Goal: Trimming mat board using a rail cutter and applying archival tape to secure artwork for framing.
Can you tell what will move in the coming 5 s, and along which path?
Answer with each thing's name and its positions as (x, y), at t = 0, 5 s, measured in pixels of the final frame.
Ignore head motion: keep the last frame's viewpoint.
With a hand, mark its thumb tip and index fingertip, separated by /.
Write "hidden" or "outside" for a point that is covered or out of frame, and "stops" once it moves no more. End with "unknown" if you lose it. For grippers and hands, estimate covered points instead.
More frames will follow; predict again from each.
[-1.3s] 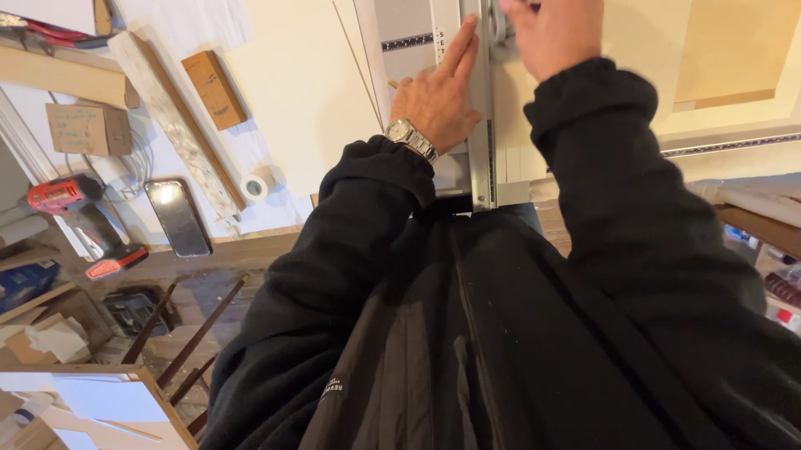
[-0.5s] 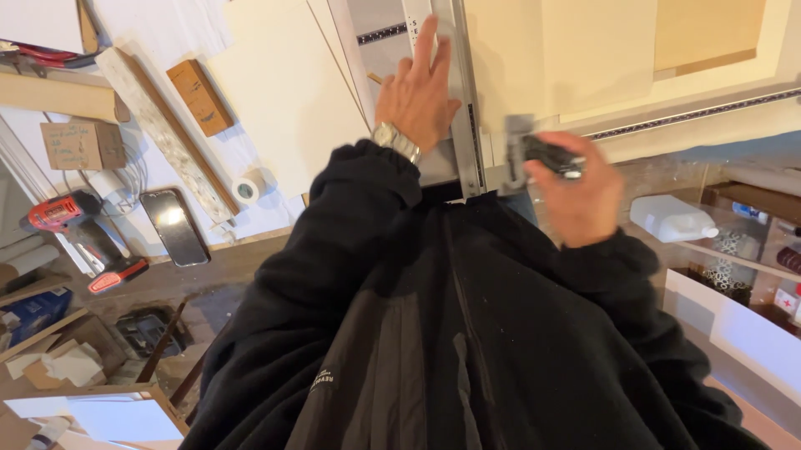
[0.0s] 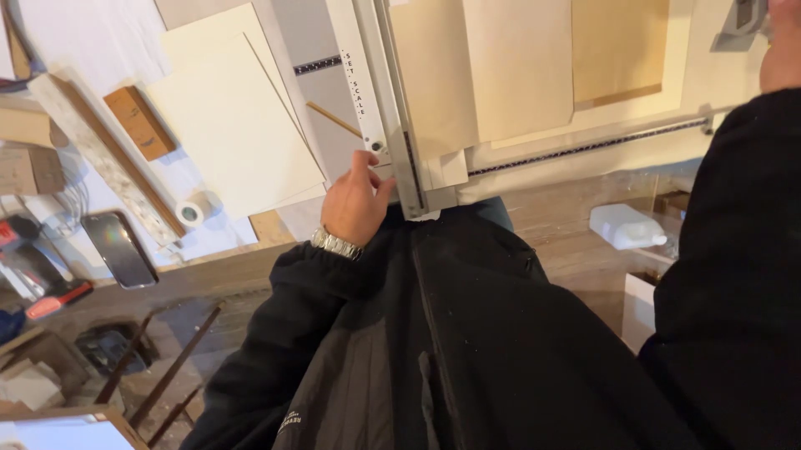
hinged aluminium guide rail: (393, 106) (393, 133)
left hand: (393, 182)/(372, 163) (395, 188)/(393, 192)

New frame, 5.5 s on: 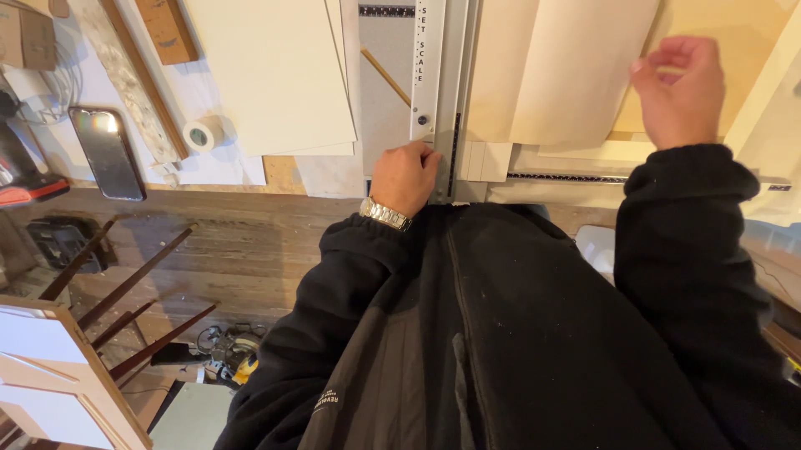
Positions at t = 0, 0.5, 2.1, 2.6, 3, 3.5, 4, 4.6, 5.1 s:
grey hand cutter with black grip: hidden hidden hidden outside (638, 109) (475, 127) (480, 130) (476, 145) (477, 97)
hinged aluminium guide rail: (452, 94) (453, 96) (441, 117) stops
thin cream paper sheet: (557, 69) (563, 72) (541, 92) stops
left hand: (437, 153)/(429, 158) (439, 155)/(432, 158) (444, 160)/(426, 150) (427, 138)/(434, 68) (435, 113)/(442, 25) (430, 89)/(429, 27) (426, 87)/(425, 37) (423, 89)/(425, 25) (413, 81)/(431, 23)
right hand: (640, 67)/(667, 51) (625, 73)/(637, 59) (785, 90)/(737, 78) unknown

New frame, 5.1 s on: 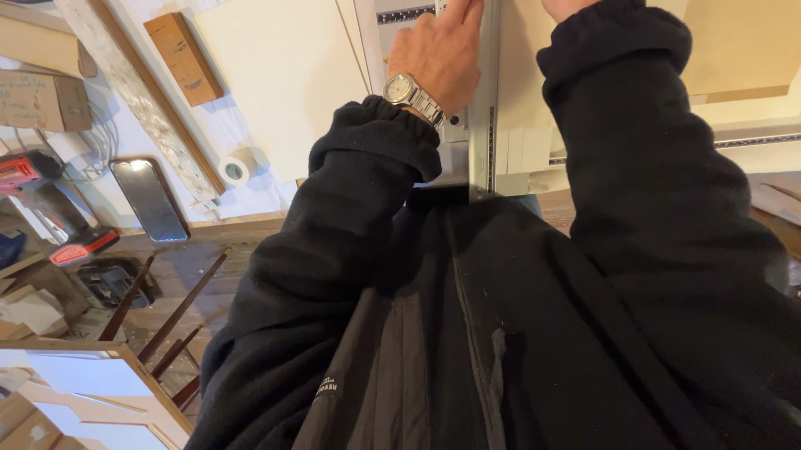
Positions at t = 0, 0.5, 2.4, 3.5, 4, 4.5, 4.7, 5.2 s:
grey hand cutter with black grip: (515, 74) (512, 22) outside stops
hinged aluminium guide rail: (483, 100) (483, 100) (421, 108) (410, 102) (401, 104) (402, 108) (403, 110) (420, 115)
thin cream paper sheet: (523, 69) (523, 69) (523, 69) (523, 69) (657, 37) (652, 39) (660, 36) (678, 60)
left hand: (454, 62)/outside (459, 52)/outside (450, 191)/(423, 181) (426, 188)/(402, 171) (421, 181)/(404, 167) (420, 182)/(404, 169) (422, 182)/(405, 169) (420, 169)/(425, 172)
right hand: (520, 5)/outside (519, 23)/(544, 7) outside unknown

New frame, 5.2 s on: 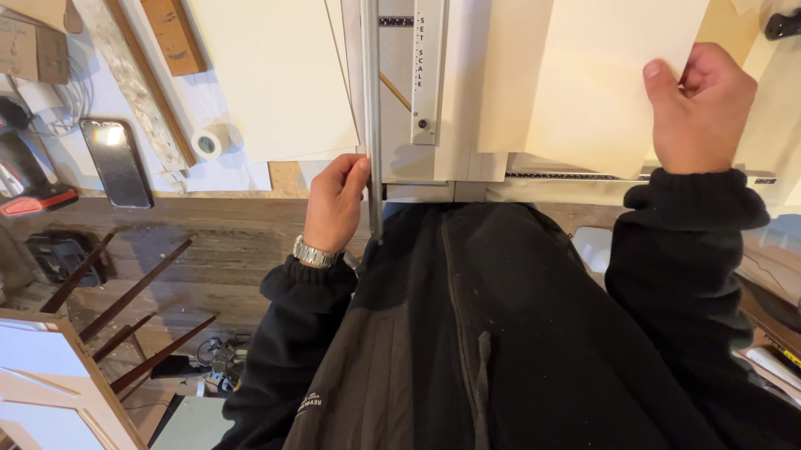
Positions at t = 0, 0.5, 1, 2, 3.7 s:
hinged aluminium guide rail: (372, 110) (447, 107) (421, 110) (447, 103) (463, 146)
thin cream paper sheet: (588, 81) (550, 85) (524, 85) (523, 89) (510, 109)
left hand: (365, 162)/(372, 166) (429, 159)/(424, 161) (406, 164)/(408, 167) (435, 149)/(425, 155) (456, 133)/(468, 74)
right hand: (653, 68)/(659, 74) (610, 65)/(613, 66) (571, 60)/(580, 63) (567, 60)/(576, 64) unknown

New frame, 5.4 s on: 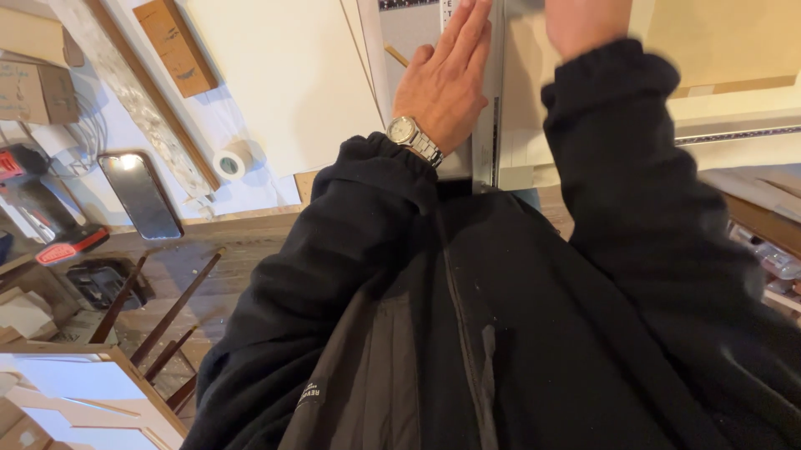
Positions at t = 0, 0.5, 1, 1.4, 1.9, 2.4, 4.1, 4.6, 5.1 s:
grey hand cutter with black grip: hidden hidden (522, 37) (540, 176) (544, 166) (492, 161) hidden hidden hidden
thin cream paper sheet: (526, 69) (526, 69) (526, 69) (526, 69) (526, 69) (526, 69) (567, 48) (552, 75) (401, 161)
left hand: (475, 98)/(481, 21) (481, 102)/(482, 20) (481, 98)/(477, 14) (488, 94)/(488, 9) (522, 196)/(521, 115) (482, 176)/(488, 92) outside (519, 68)/(511, 53) (366, 168)/(364, 145)

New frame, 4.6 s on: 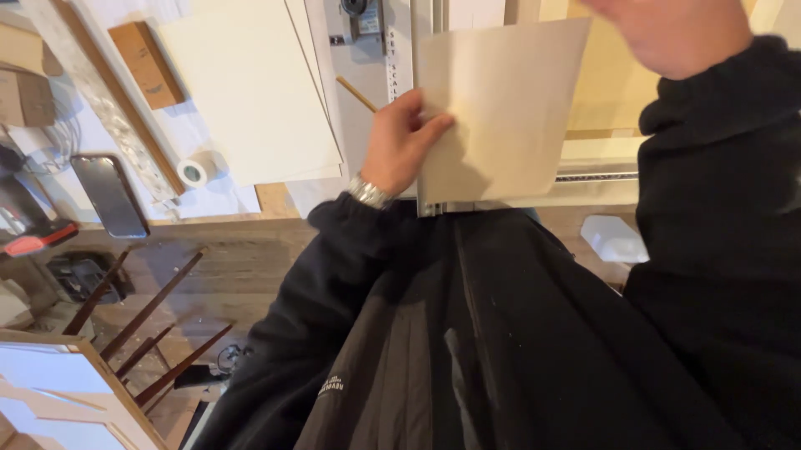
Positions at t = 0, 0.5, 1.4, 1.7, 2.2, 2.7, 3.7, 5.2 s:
hinged aluminium guide rail: (423, 25) (423, 25) (414, 111) (419, 106) (409, 108) (342, 102) (394, 103) (392, 113)
thin cream paper sheet: (498, 115) (358, 185) (383, 219) (411, 210) (347, 242) (328, 270) (385, 242) (521, 209)
left hand: (444, 120)/(441, 105) (314, 197)/(313, 177) (402, 198)/(417, 189) (417, 197)/(413, 185) (392, 210)/(398, 211) (363, 234)/(369, 228) (404, 218)/(407, 204) (486, 156)/(469, 149)
right hand: (574, 10)/(583, 8) (456, 44)/(485, 34) (461, 137)/(470, 122) (452, 140)/(462, 123) (457, 147)/(463, 129) (434, 44)/(455, 31) unknown

